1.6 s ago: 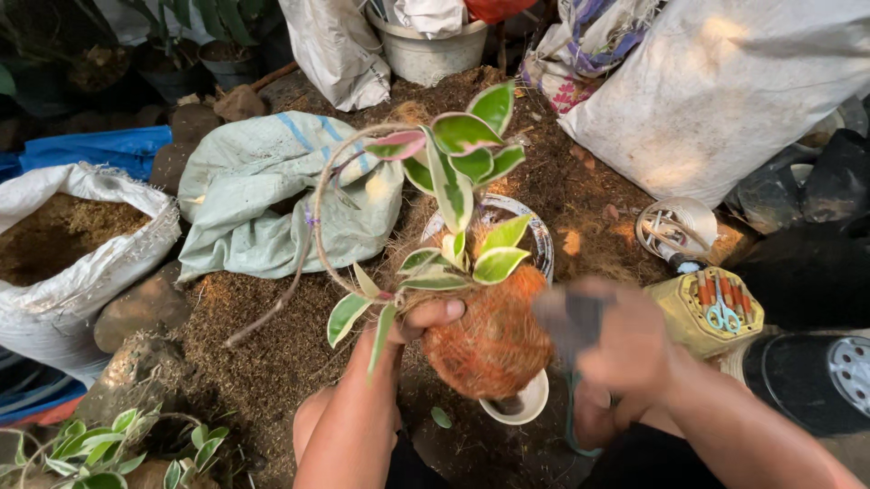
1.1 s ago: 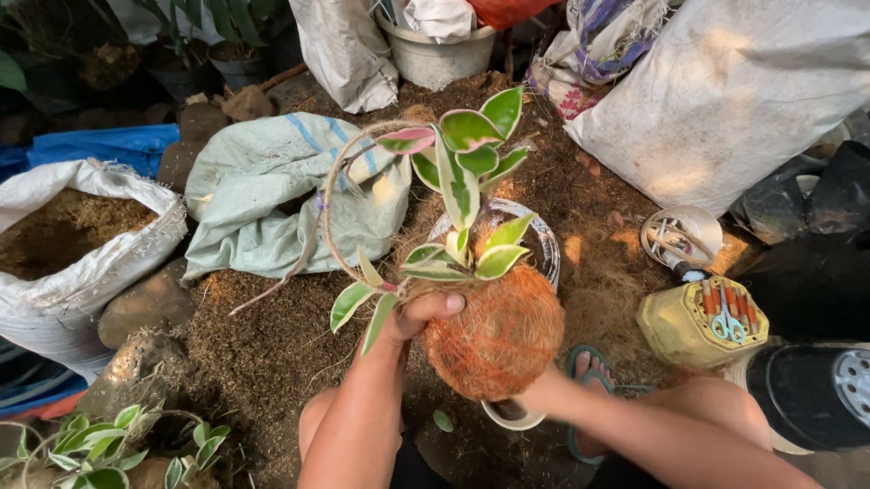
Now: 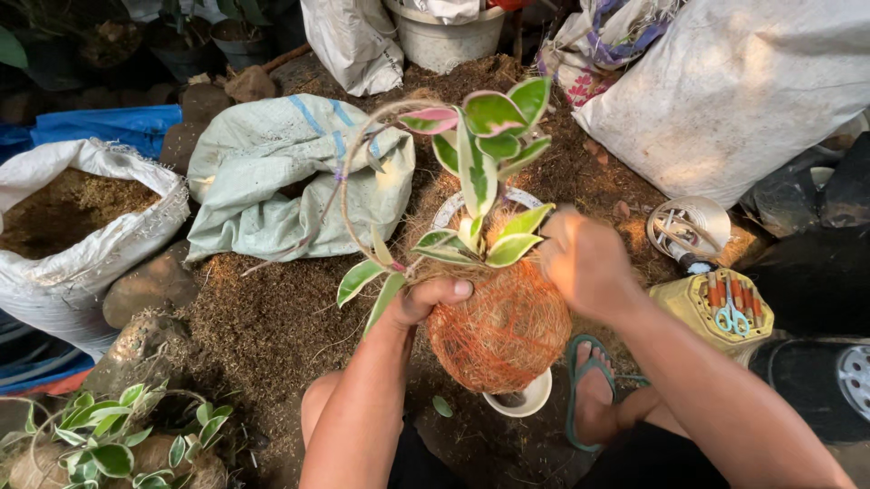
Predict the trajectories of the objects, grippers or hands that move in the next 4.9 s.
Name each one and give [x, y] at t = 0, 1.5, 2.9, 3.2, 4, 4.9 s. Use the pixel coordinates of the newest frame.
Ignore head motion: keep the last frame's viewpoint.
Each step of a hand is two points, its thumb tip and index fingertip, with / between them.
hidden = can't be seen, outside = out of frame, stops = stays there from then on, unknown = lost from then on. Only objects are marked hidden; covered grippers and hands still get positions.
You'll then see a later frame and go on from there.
variegated hoya plant in a coconut-fibre ball wrapped with orange thread: [496, 323] [498, 318] [514, 315] [515, 326] [488, 308] [484, 308]
left hand: [456, 288]/[475, 253] [472, 293]/[479, 251] [484, 284]/[493, 255] [469, 301]/[489, 250] [440, 279]/[468, 232] [439, 278]/[468, 232]
right hand: [539, 259]/[535, 248] [544, 251]/[551, 253] [572, 253]/[565, 242] [527, 262]/[529, 252] [490, 273]/[484, 261] [512, 390]/[499, 378]

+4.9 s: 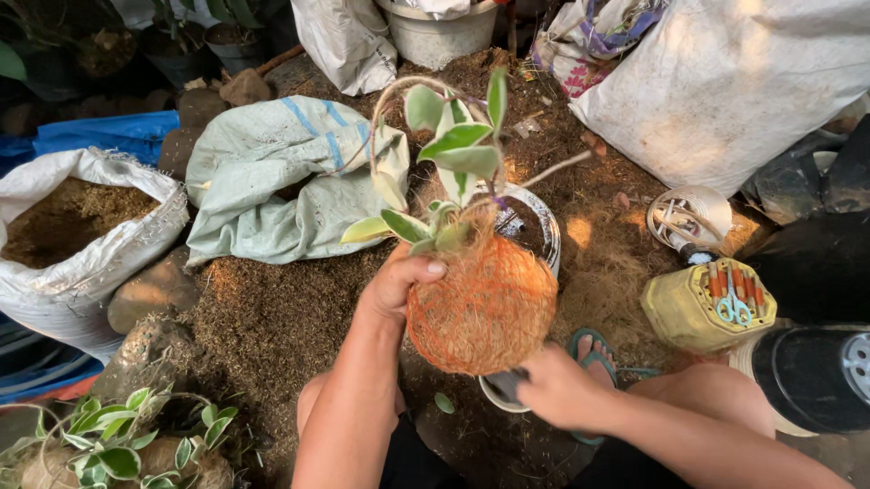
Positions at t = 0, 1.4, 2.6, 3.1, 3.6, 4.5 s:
variegated hoya plant in a coconut-fibre ball wrapped with orange thread: [481, 303] [497, 245] [506, 262] [506, 261] [497, 261] [508, 265]
left hand: [435, 274]/[464, 226] [433, 237]/[463, 217] [440, 254]/[468, 213] [432, 251]/[466, 221] [430, 261]/[445, 217] [458, 238]/[484, 231]
right hand: [513, 384]/[500, 372] [498, 370]/[488, 361] [500, 299]/[491, 293] [545, 182]/[537, 173] [575, 248]/[565, 233] [580, 217]/[572, 206]

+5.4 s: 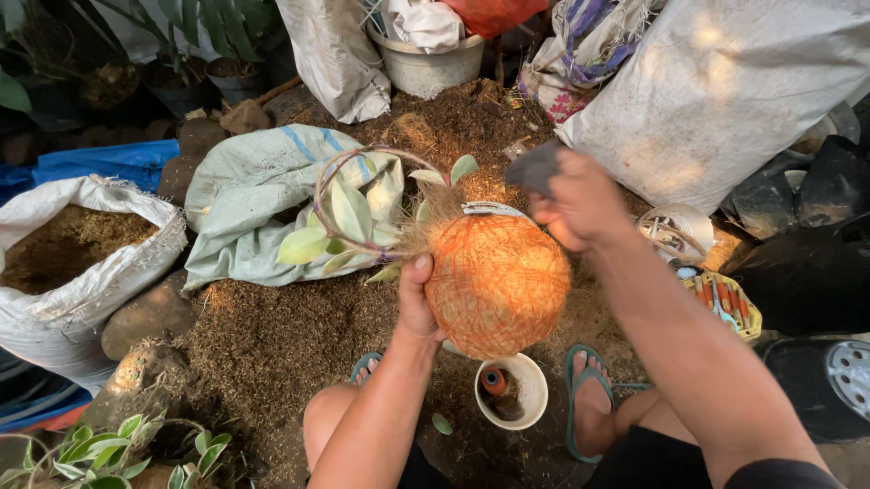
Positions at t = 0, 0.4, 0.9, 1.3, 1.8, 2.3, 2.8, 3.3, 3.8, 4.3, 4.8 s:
variegated hoya plant in a coconut-fibre ball wrapped with orange thread: [493, 284] [444, 250] [472, 264] [492, 273] [466, 252] [494, 273] [497, 285] [478, 296] [495, 318] [509, 327] [516, 324]
left hand: [419, 254]/[463, 235] [366, 234]/[414, 204] [395, 246]/[443, 219] [420, 247]/[463, 227] [392, 237]/[440, 212] [419, 253]/[465, 234] [436, 272]/[462, 240] [450, 276]/[460, 259] [466, 301]/[477, 283] [495, 323]/[488, 285] [495, 326]/[488, 278]
right hand: [537, 180]/[526, 177] [483, 380]/[473, 372] [475, 289]/[468, 287] [548, 217]/[538, 204] [505, 356]/[494, 339] [493, 273]/[485, 263] [548, 215]/[540, 208] [537, 393]/[512, 372] [499, 343]/[490, 331] [536, 256]/[536, 264] [493, 283]/[484, 276]

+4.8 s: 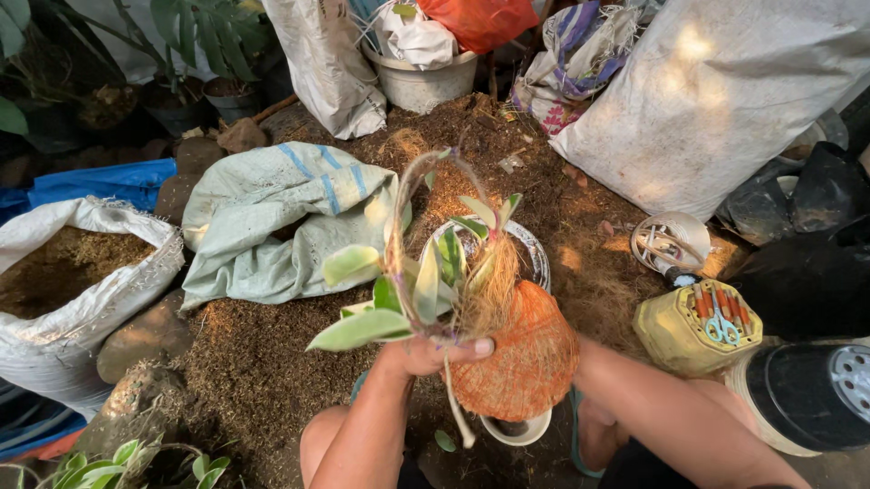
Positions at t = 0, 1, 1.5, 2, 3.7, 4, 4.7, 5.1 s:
variegated hoya plant in a coconut-fibre ball wrapped with orange thread: [511, 346] [507, 307] [501, 301] [512, 273] hidden [490, 312] [473, 290] [466, 284]
left hand: [489, 350]/[482, 300] [438, 272]/[467, 260] [435, 281]/[446, 261] [452, 281]/[443, 262] [395, 377]/[418, 364] [434, 303]/[459, 292] [401, 282]/[431, 252] [397, 251]/[436, 230]
right hand: [488, 304]/[480, 297] [547, 261]/[525, 259] [541, 266]/[531, 244] [566, 236]/[526, 237] unknown

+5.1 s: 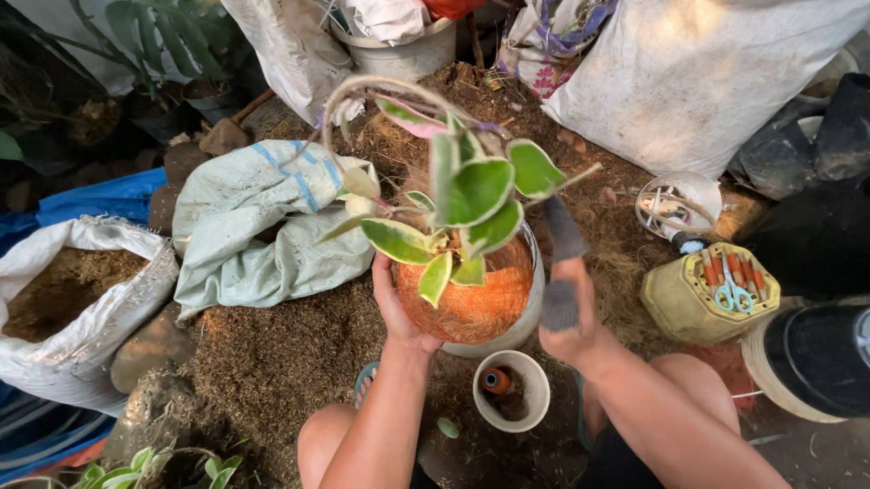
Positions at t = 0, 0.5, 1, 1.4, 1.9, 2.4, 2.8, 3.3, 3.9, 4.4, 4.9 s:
variegated hoya plant in a coconut-fibre ball wrapped with orange thread: [462, 281] [482, 294] [482, 268] [472, 271] [478, 276] [473, 274] [486, 274] stops
left hand: [385, 247]/[427, 222] [406, 245]/[463, 235] [399, 268]/[436, 230] [404, 251]/[432, 227] [398, 255]/[459, 238] [393, 267]/[445, 239] [414, 263]/[459, 237] [425, 257]/[439, 246] [485, 272]/[437, 228] [477, 265]/[474, 249] [456, 266]/[445, 248]
right hand: [527, 278]/[524, 232] [528, 298]/[521, 280] [570, 246]/[515, 234] [517, 300]/[519, 270] [517, 288]/[514, 274] [500, 294]/[512, 237] [549, 256]/[536, 228] [529, 256]/[521, 223] [551, 237]/[506, 226] [537, 258]/[503, 239] [541, 257]/[504, 240]

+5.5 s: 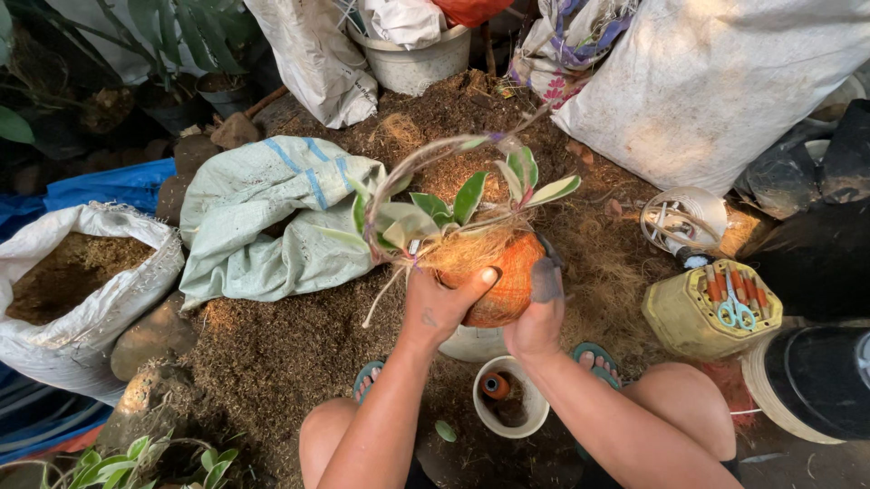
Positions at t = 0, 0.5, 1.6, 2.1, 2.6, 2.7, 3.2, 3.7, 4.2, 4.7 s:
variegated hoya plant in a coconut-fibre ball wrapped with orange thread: [489, 274] [483, 267] [515, 263] [478, 277] [452, 264] [463, 269] [510, 279] [501, 283] [513, 264] [491, 280]
left hand: [493, 273]/[478, 243] [473, 267]/[461, 241] [532, 309]/[482, 230] [463, 260]/[434, 230] [388, 243]/[422, 233] [402, 249]/[431, 242] [486, 274]/[481, 262] [496, 277]/[463, 238] [417, 248]/[446, 248] [415, 272]/[439, 239]
right hand: [545, 262]/[526, 238] [523, 266]/[532, 235] [552, 237]/[514, 225] [537, 236]/[494, 239] [573, 240]/[525, 219] [571, 239]/[518, 220] [577, 254]/[524, 234] [535, 229]/[503, 224] [560, 229]/[519, 219] [535, 254]/[526, 252]

